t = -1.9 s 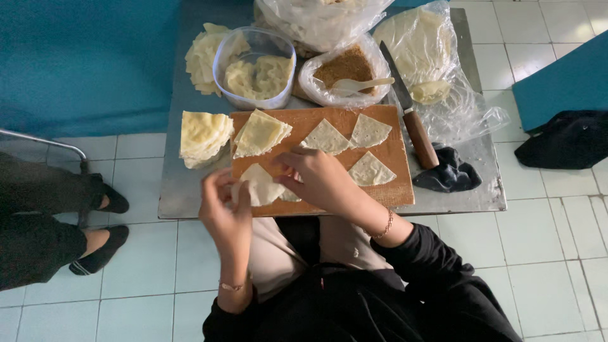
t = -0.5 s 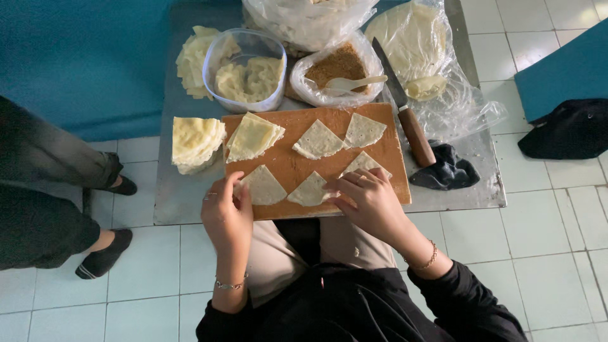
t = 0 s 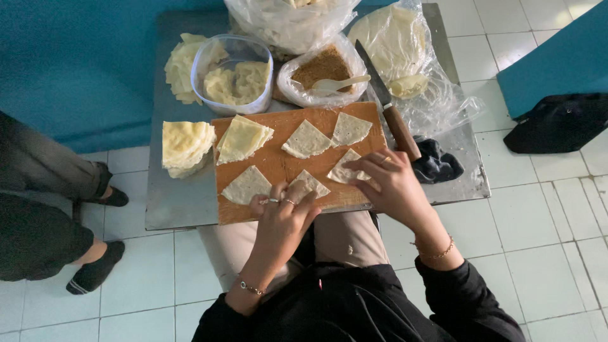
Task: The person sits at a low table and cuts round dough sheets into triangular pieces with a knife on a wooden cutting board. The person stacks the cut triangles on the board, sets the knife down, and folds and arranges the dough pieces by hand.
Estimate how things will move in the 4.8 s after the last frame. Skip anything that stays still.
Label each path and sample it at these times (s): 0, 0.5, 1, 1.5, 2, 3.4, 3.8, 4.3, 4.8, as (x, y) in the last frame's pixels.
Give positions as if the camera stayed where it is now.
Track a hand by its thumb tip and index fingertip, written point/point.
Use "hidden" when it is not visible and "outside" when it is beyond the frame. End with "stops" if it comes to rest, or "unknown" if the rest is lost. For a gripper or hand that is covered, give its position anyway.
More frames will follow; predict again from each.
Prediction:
left hand: (317, 210)/(313, 194) (314, 197)/(313, 193) (292, 167)/(291, 152) (293, 165)/(290, 148) (298, 156)/(295, 133) (311, 175)/(309, 155) stops
right hand: (355, 185)/(350, 167) (369, 180)/(370, 174) (378, 111)/(377, 103) (309, 72)/(303, 67) (250, 80)/(231, 62) (330, 123)/(317, 115) (324, 150)/(310, 135) (337, 148)/(311, 136) (334, 144)/(315, 132)

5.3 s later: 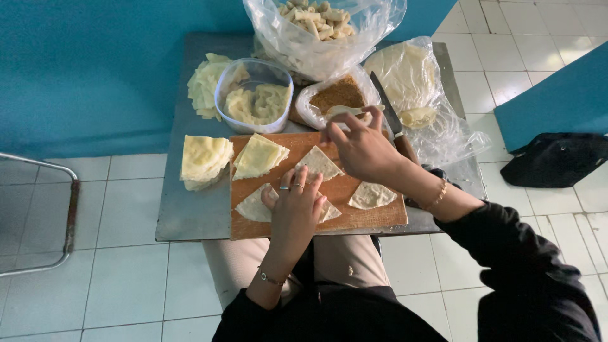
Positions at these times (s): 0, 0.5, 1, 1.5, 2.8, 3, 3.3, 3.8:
left hand: (324, 198)/(319, 174) (324, 199)/(320, 174) (325, 199)/(322, 173) (356, 198)/(352, 166) (357, 192)/(348, 162) stops
right hand: (339, 149)/(329, 139) (274, 118)/(259, 106) (280, 104)/(268, 90) (386, 151)/(380, 131) (377, 162)/(368, 148) (372, 168)/(354, 145) (366, 168)/(353, 139) (374, 160)/(356, 141)

